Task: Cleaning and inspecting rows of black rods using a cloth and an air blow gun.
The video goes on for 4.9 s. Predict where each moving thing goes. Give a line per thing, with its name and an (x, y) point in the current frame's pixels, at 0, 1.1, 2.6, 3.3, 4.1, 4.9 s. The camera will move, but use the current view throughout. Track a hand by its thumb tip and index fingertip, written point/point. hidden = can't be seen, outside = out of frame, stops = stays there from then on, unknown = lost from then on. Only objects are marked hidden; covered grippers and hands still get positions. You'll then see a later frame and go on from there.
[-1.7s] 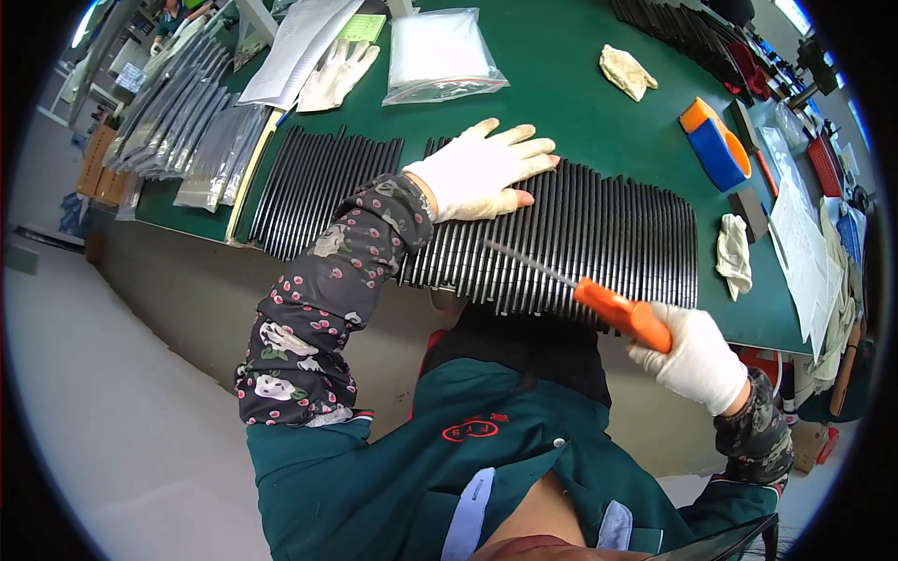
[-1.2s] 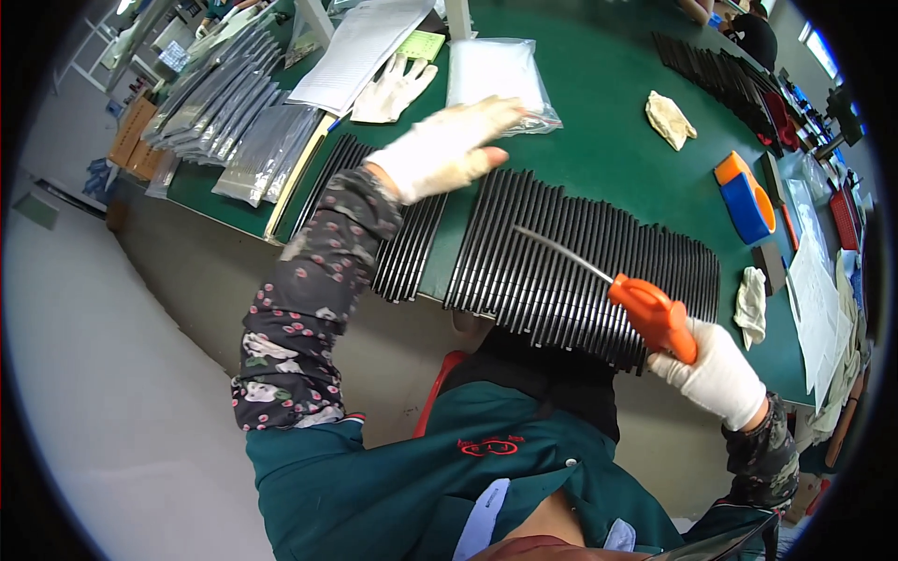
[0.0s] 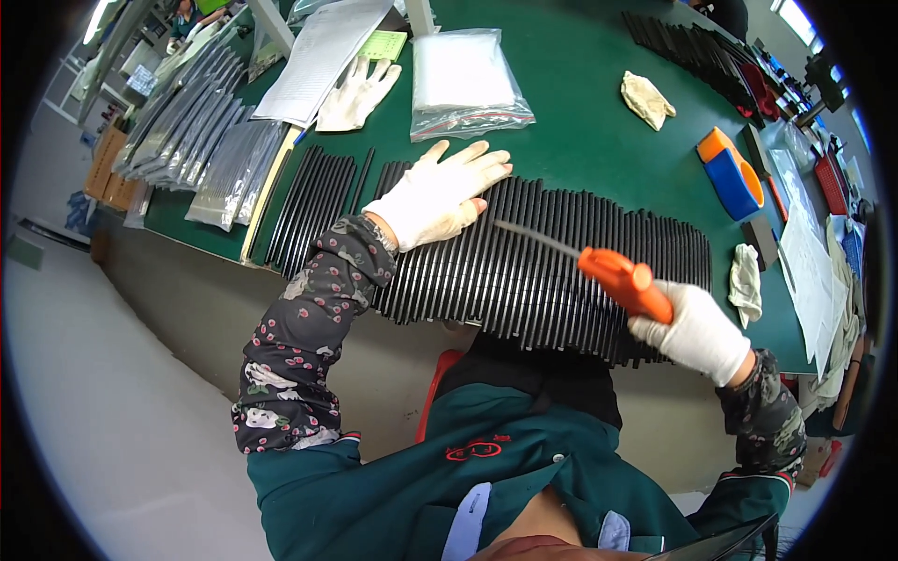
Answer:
orange air blow gun: (620, 279) (658, 294) (669, 281) (689, 294) (718, 324) (725, 336)
row of black rods: (533, 262) (548, 271) (552, 273) (560, 276) (566, 278) (573, 280)
left hand: (473, 204)/(505, 169) (528, 235)/(547, 186) (546, 257)/(558, 181) (575, 266)/(590, 190) (595, 270)/(623, 185) (602, 274)/(635, 209)
right hand: (632, 329)/(638, 309) (664, 343)/(670, 328) (674, 335)/(678, 323) (695, 341)/(698, 331) (715, 370)/(719, 361) (723, 379)/(726, 370)

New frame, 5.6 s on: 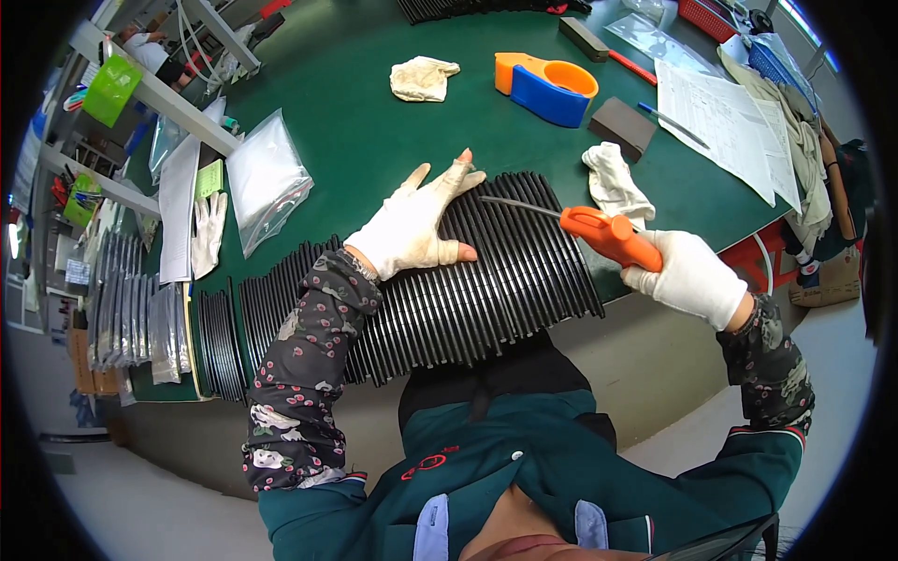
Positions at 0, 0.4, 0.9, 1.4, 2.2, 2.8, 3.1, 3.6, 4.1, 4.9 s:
orange air blow gun: (603, 234) (620, 231) (623, 231) (625, 227) (684, 276) (680, 323) (676, 328) (670, 325) (668, 327) (647, 350)
row of black rods: (428, 286) (428, 285) (432, 287) (438, 289) (448, 292) (446, 291) (440, 286) (441, 286) (443, 290) (420, 294)
left hand: (478, 267)/(466, 146) (478, 270)/(470, 150) (502, 261)/(494, 142) unknown
right hand: (625, 282)/(631, 269) (636, 278)/(642, 263) (640, 273)/(645, 260) (642, 274)/(645, 259) (694, 320)/(694, 306) (689, 364)/(687, 346) (683, 365)/(680, 347) (679, 360)/(677, 340) (675, 366)/(673, 341) (655, 391)/(660, 377)

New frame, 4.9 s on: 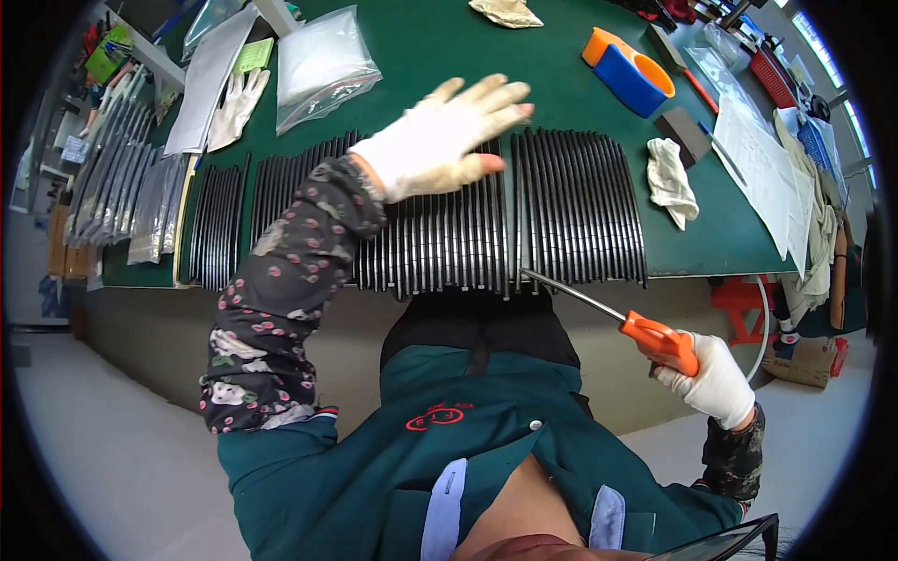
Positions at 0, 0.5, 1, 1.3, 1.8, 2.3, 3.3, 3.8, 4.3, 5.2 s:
orange air blow gun: (654, 339) (625, 316) (600, 328) (591, 322) (552, 301) (614, 342) (667, 358) (629, 397) (637, 387) (624, 268)
row of black rods: (452, 217) (444, 221) (437, 220) (429, 215) (436, 211) (449, 214) (498, 203) (490, 212) (491, 211) (477, 186)
left hand: (510, 185)/(527, 113) (478, 192)/(506, 144) (481, 191)/(507, 138) (402, 187)/(410, 119) (420, 186)/(441, 137) (420, 191)/(436, 135) (483, 198)/(522, 155) stops
right hand: (654, 380)/(659, 369) (631, 360)/(637, 345) (615, 366)/(616, 345) (604, 361)/(604, 339) (570, 345)/(574, 322) (618, 380)/(619, 359) (673, 391)/(674, 381) (637, 420)/(635, 412) (643, 410)/(639, 401) (612, 278)/(606, 290)

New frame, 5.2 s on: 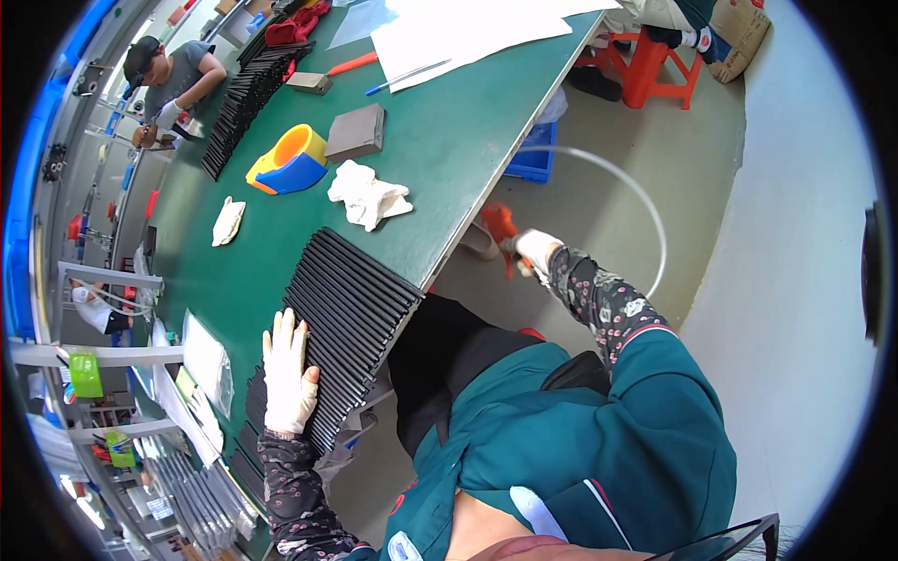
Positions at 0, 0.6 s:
orange air blow gun: (500, 226) (573, 166)
right hand: (502, 243)/(509, 255) (556, 171)/(546, 175)

